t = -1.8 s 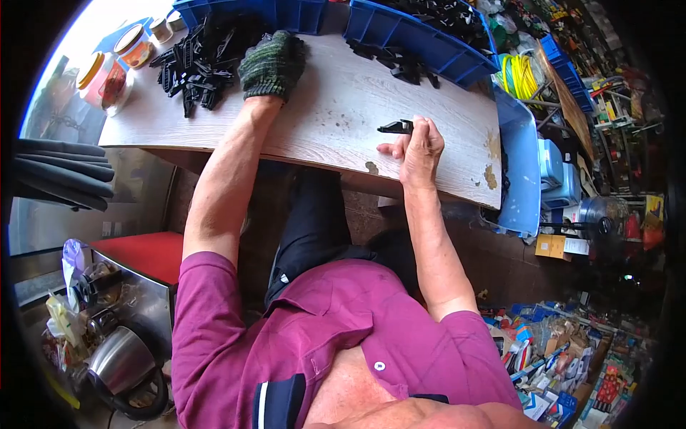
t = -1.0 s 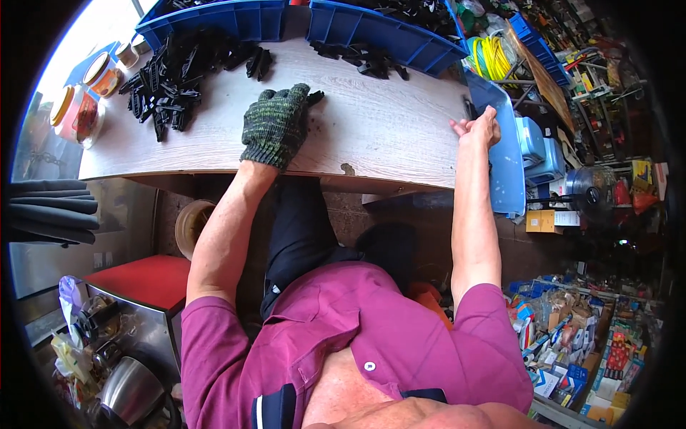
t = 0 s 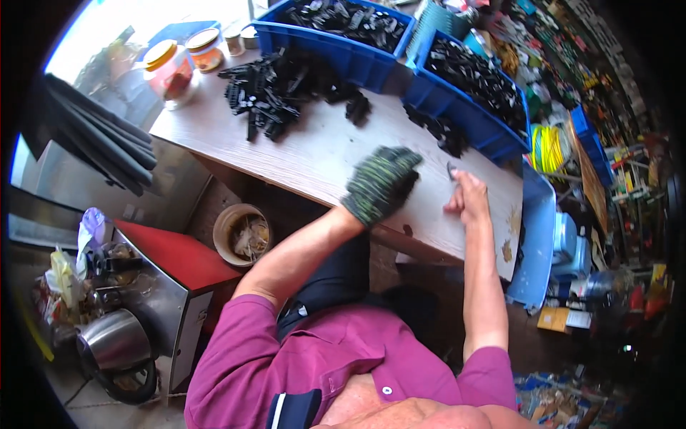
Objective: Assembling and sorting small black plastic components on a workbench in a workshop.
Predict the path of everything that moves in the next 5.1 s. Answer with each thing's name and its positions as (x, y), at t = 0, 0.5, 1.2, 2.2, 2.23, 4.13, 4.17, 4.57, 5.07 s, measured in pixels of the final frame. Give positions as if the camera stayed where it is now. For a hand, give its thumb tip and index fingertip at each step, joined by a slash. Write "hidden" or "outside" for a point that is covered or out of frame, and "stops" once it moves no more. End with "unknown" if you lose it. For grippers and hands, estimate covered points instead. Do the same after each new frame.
long black plastic clip piece: (413, 177) (386, 156) (386, 156) (437, 191) (436, 192) hidden hidden hidden hidden
small black plastic lever: (451, 171) hidden hidden (448, 189) (448, 191) hidden hidden hidden hidden
long black plastic clip piece: (362, 110) (362, 110) (362, 110) (362, 110) (362, 110) (379, 127) (378, 127) (379, 127) (374, 129)
left hand: (413, 178)/(419, 160) (426, 189)/(427, 176) (426, 177)/(426, 171) (426, 186)/(425, 183) (427, 186)/(425, 183) (372, 130)/(368, 121) (372, 130)/(368, 121) (381, 127)/(372, 111) (425, 186)/(420, 178)
right hand: (456, 169)/(452, 179) (438, 179)/(430, 191) (436, 178)/(431, 186) (457, 180)/(445, 191) (457, 181)/(445, 192) (448, 149)/(458, 149) (448, 148)/(458, 148) (459, 155)/(459, 162) (430, 171)/(426, 179)

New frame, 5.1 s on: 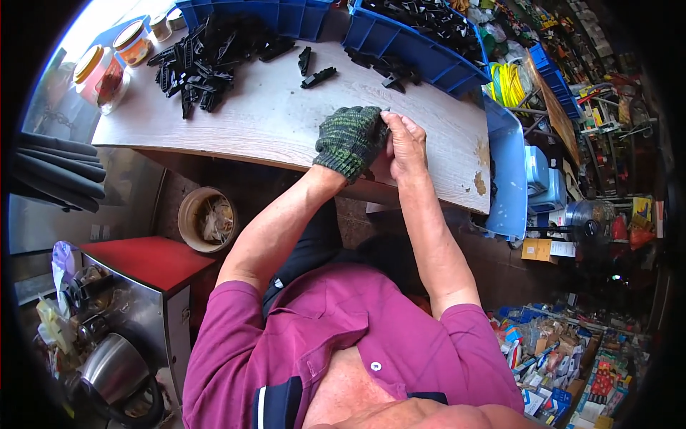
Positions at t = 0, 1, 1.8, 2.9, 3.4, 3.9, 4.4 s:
long black plastic clip piece: (318, 77) (366, 101) (398, 132) hidden hidden hidden hidden
small black plastic lever: (413, 105) (401, 121) hidden hidden hidden hidden hidden
left hand: (383, 127)/(376, 119) (358, 109)/(353, 102) (392, 123)/(389, 113) (330, 100)/(345, 84) (350, 95)/(345, 87) (382, 115)/(379, 106) (381, 111)/(382, 111)
right hand: (386, 111)/(383, 119) (411, 114)/(399, 128) (411, 125)/(405, 142) (415, 94)/(420, 97) (406, 92)/(409, 96) (393, 114)/(390, 124) (390, 113)/(385, 123)

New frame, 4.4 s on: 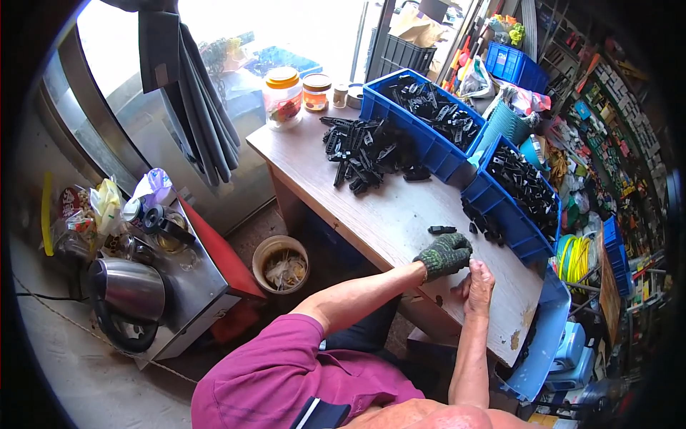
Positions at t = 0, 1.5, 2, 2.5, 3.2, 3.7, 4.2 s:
long black plastic clip piece: (442, 230) (472, 266) (479, 273) (471, 266) (483, 265) (535, 282) (535, 282)
long black plastic clip piece: (417, 175) (417, 175) (417, 175) (424, 179) (433, 203) (440, 223) (441, 222)
left hand: (468, 255)/(468, 255) (466, 258)/(464, 256) (474, 264)/(474, 248) (426, 194)/(426, 180) (434, 206)/(427, 198) (433, 227)/(438, 220) (435, 227)/(438, 219)
right hand: (473, 259)/(466, 266) (486, 262)/(478, 271) (488, 269)/(480, 279) (486, 265)/(476, 274) (497, 266)/(487, 278) (516, 262)/(509, 269) (474, 224)/(475, 233)

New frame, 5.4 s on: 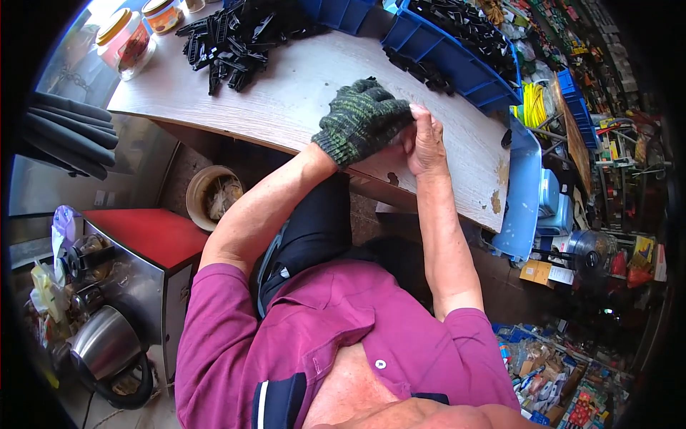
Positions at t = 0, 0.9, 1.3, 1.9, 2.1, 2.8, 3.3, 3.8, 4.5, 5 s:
long black plastic clip piece: hidden (410, 124) (405, 125) (397, 126) (398, 128) (401, 128) (430, 126) (510, 143) stops
long black plastic clip piece: hidden hidden hidden hidden hidden (362, 68) (373, 77) (384, 88) (385, 88) (378, 87)
left hand: (402, 123)/(408, 111) (397, 125)/(395, 115) (400, 134)/(399, 109) (264, 60)/(260, 40) (298, 63)/(299, 47) (319, 73)/(323, 56) (362, 71)/(358, 65) (383, 89)/(372, 83) (388, 86)/(380, 73) (420, 138)/(418, 125)
right hand: (413, 105)/(403, 115) (430, 111)/(417, 122) (420, 115)/(415, 130) (423, 113)/(411, 125) (422, 114)/(411, 126) (425, 116)/(413, 127) (451, 120)/(442, 134) (484, 114)/(480, 119) (450, 99)/(447, 105) (430, 118)/(424, 127)

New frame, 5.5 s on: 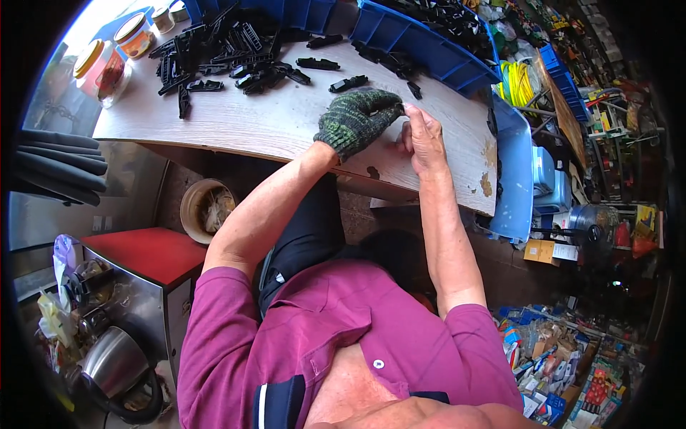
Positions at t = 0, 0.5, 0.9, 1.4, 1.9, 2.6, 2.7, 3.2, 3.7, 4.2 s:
long black plastic clip piece: (348, 84) (369, 93) (386, 101) (400, 120) (410, 124) (495, 123) stops
long black plastic clip piece: (318, 63) (318, 63) (318, 63) (318, 63) (318, 63) (351, 84) (351, 83) (352, 82) (340, 89) (380, 108)
small black plastic lever: (415, 90) (415, 90) (415, 90) (415, 90) (415, 90) (415, 90) (415, 90) (404, 99) (388, 117) (409, 112)
left hand: (394, 113)/(393, 102) (373, 95)/(366, 72) (374, 109)/(371, 101) (384, 117)/(388, 109) (392, 104)/(386, 93) (342, 90)/(336, 84) (343, 89)/(336, 84) (381, 111)/(372, 87) (385, 124)/(377, 112) (369, 116)/(364, 108)
right hand: (407, 105)/(399, 116) (425, 108)/(412, 129) (427, 109)/(416, 127) (419, 112)/(412, 126) (427, 117)/(420, 131) (428, 91)/(434, 98) (424, 89)/(431, 96) (406, 93)/(406, 101) (393, 103)/(387, 115) (419, 106)/(411, 122)

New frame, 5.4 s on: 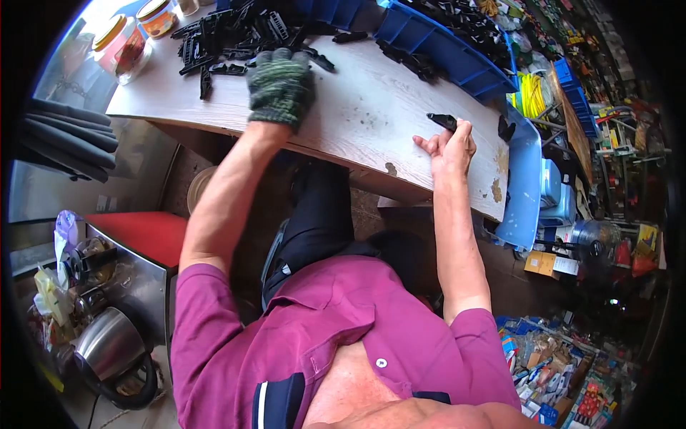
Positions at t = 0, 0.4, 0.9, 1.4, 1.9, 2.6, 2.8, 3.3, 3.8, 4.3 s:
long black plastic clip piece: (443, 121) (503, 125) stops
long black plastic clip piece: hidden hidden (346, 93) (354, 94) (354, 92) (351, 93) (349, 93) (343, 93) (371, 114) (399, 136)
small black plastic lever: hidden hidden hidden hidden hidden (435, 98) (396, 117) (396, 123) (395, 130) (411, 127)
left hand: (316, 71)/(314, 62) (330, 77)/(332, 63) (341, 94)/(334, 87) (345, 95)/(337, 90) (341, 93)/(337, 85) (345, 89)/(344, 77) (372, 117)/(385, 95) (380, 131)/(382, 121) (369, 113)/(362, 96) (384, 134)/(384, 123)
right hand: (462, 118)/(450, 130) (496, 121)/(490, 128) (435, 77)/(440, 86) (431, 79)/(437, 84) (444, 94)/(448, 99) (436, 92)/(436, 99) (400, 112)/(398, 117) (391, 122)/(386, 133) (407, 121)/(400, 139) (424, 122)/(415, 137)

